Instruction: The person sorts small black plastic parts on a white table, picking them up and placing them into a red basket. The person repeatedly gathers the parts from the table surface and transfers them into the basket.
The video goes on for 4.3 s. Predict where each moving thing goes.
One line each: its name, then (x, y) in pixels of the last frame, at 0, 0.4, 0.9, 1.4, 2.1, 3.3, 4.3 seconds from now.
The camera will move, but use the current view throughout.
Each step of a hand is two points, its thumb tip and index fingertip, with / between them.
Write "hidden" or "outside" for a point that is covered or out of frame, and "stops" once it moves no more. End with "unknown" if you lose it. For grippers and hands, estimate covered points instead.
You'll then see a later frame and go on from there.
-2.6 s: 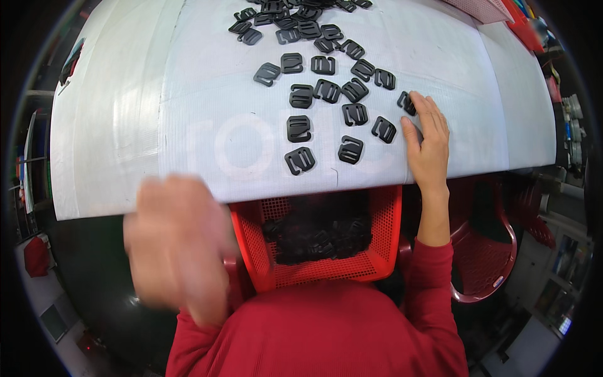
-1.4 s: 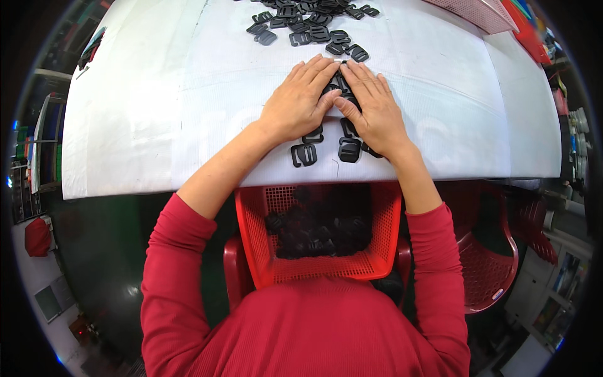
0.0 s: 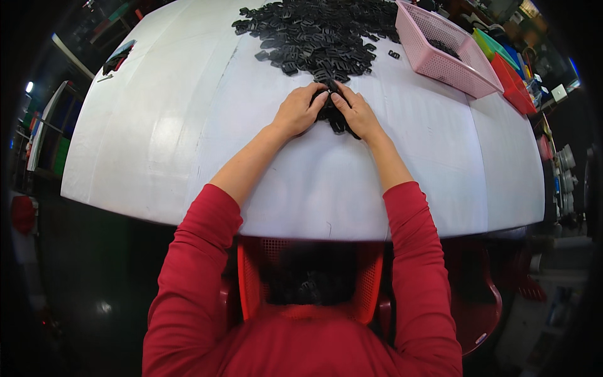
bunch of black plastic buckles: (331, 107) (330, 161) (331, 156) stops
black plastic buckle: hidden hidden (327, 210) (318, 210) (315, 209) (292, 189) (292, 189)
black plastic buckle: hidden hidden hidden hidden hidden (372, 195) (392, 203)
left hand: (323, 96)/(322, 89) (319, 183)/(328, 172) (307, 211)/(319, 193) (309, 201)/(312, 188) (313, 195)/(312, 173) (357, 215)/(364, 195) (350, 164)/(351, 150)
right hand: (332, 97)/(334, 84) (335, 182)/(337, 166) (340, 214)/(343, 197) (335, 201)/(334, 188) (331, 163)/(330, 151) (378, 210)/(384, 195) (384, 163)/(384, 154)

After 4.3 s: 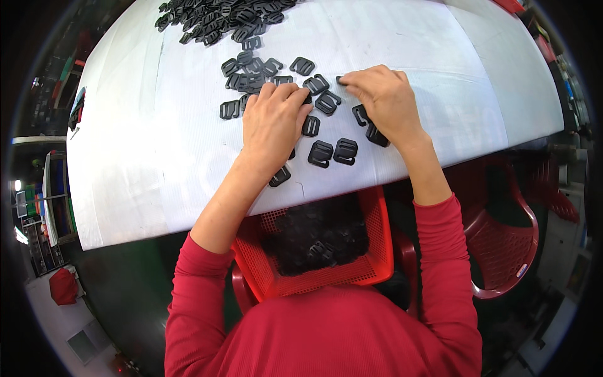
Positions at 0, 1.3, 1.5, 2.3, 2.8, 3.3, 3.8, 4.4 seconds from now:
bunch of black plastic buckles: (306, 111) (306, 111) (306, 111) (320, 149) hidden hidden hidden hidden
black plastic buckle: (278, 175) (278, 175) (254, 158) hidden hidden hidden hidden hidden
black plastic buckle: (344, 81) (353, 87) (354, 88) (354, 88) (354, 88) (354, 88) (350, 98) hidden
black plastic buckle: hidden hidden hidden hidden (291, 186) (296, 198) hidden hidden
bunch of black plastic buckles: hidden hidden hidden hidden (267, 93) (267, 93) (268, 99) (278, 106)
left hand: (310, 106)/(305, 90) (242, 173)/(237, 145) (260, 183)/(241, 144) (300, 194)/(291, 141) (270, 225)/(278, 200) (267, 157)/(270, 125) (263, 135)/(265, 105) (252, 114)/(254, 102)
right hand: (350, 90)/(348, 80) (327, 128)/(325, 97) (360, 145)/(372, 107) (309, 168)/(306, 127) (325, 221)/(318, 201) (304, 194)/(295, 180) (318, 104)/(309, 79) (286, 92)/(278, 77)

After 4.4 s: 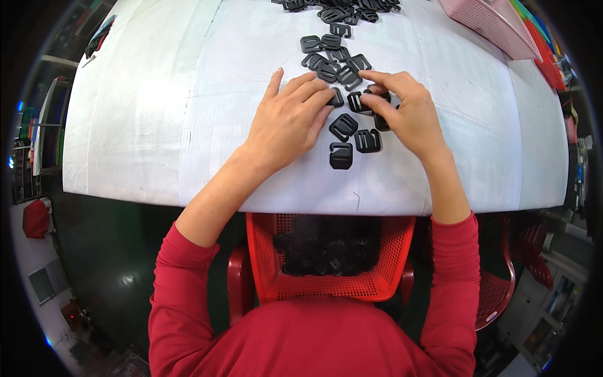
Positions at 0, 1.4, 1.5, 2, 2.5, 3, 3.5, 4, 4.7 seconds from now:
black plastic buckle: hidden (404, 118) (404, 118) (404, 118) (404, 118) (433, 129) (428, 131) hidden hidden
bunch of black plastic buckles: (349, 106) (360, 123) (360, 123) (360, 123) (360, 123) (360, 123) (360, 123) (360, 122) (358, 128)
left hand: (322, 104)/(328, 92) (326, 74)/(328, 63) (328, 80)/(330, 70) (329, 82)/(334, 72) (347, 97)/(361, 83) (334, 75)/(332, 70) (268, 82)/(267, 79) (328, 129)/(340, 96) (348, 155)/(360, 118)
right hand: (365, 96)/(362, 77) (348, 37)/(346, 27) (341, 36)/(340, 28) (343, 35)/(341, 27) (363, 41)/(363, 27) (413, 125)/(421, 103) (383, 63)/(380, 46) (386, 109)/(389, 79) (365, 128)/(366, 94)

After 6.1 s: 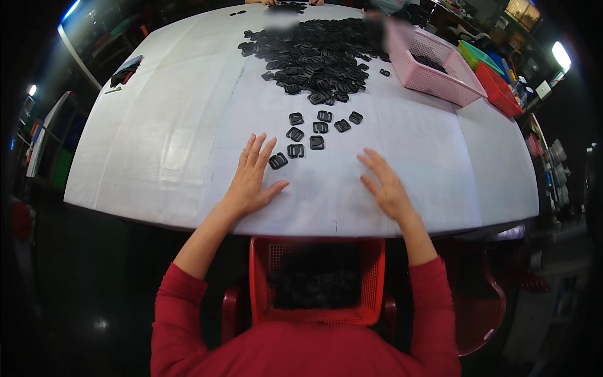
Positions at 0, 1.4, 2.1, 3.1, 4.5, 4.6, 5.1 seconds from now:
heap of black plastic buckles: (320, 83) (320, 83) (324, 84) (334, 116) stops
black plastic buckle: hidden hidden hidden hidden (335, 181) (329, 201) (329, 207)
left hand: (286, 185)/(280, 142) (311, 242)/(319, 227) (289, 70)/(275, 60) (330, 126)/(332, 110) (331, 184)/(335, 177) (331, 194)/(333, 189) (309, 171)/(314, 158)
right hand: (360, 178)/(360, 158) (343, 258)/(342, 233) (359, 76)/(371, 71) (335, 123)/(339, 112) (353, 197)/(351, 189) (353, 194)/(352, 186) (321, 171)/(319, 161)

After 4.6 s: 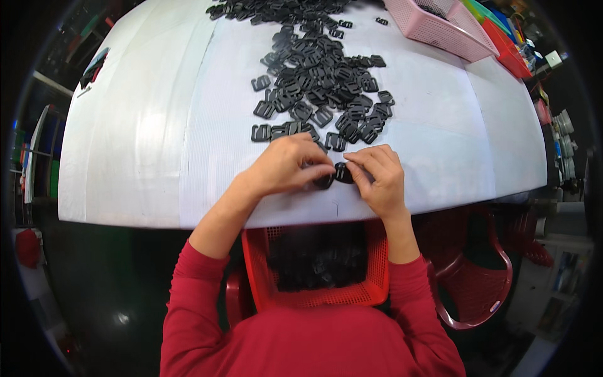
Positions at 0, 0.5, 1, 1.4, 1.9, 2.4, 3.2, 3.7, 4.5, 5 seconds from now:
black plastic buckle: hidden hidden (285, 137) (270, 179) stops
left hand: (325, 169)/(328, 162) (297, 142)/(301, 126) (284, 130)/(292, 117) (266, 165)/(268, 157) (256, 136)/(258, 124) (261, 124)/(261, 111) (268, 120)/(276, 111) (289, 123)/(297, 109) (260, 110)/(268, 101) (258, 109)/(267, 101)
right hand: (351, 166)/(349, 157) (311, 141)/(307, 130) (308, 129)/(306, 121) (314, 123)/(311, 116) (281, 148)/(280, 134) (306, 141)/(306, 127) (313, 125)/(314, 114) (323, 132)/(326, 118) (352, 136)/(351, 125) (350, 140)/(349, 124)

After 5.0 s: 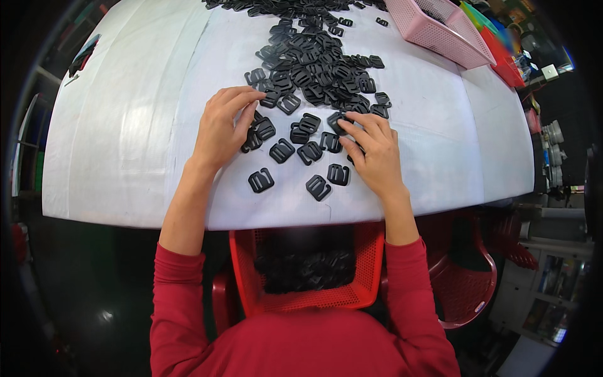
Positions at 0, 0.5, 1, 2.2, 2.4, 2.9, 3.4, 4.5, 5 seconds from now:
bunch of black plastic buckles: (257, 132) (257, 132) (257, 132) (260, 123) (268, 141) (303, 169) (302, 174) stops
black plastic buckle: hidden hidden hidden (384, 100) (384, 100) (384, 100) (384, 100) (384, 100) (394, 132)
left hand: (251, 104)/(261, 96) (244, 101)/(254, 90) (289, 205)/(299, 165) (278, 159)/(274, 120) (272, 166)/(271, 127) (290, 194)/(297, 154) (357, 139)/(365, 110) (295, 92)/(305, 80) (302, 111)/(318, 98)
right hand: (344, 141)/(345, 124) (320, 155)/(320, 127) (325, 219)/(335, 173) (320, 157)/(327, 118) (306, 170)/(312, 126) (313, 201)/(312, 156) (353, 153)/(367, 119) (388, 125)/(388, 104) (387, 142)/(391, 126)

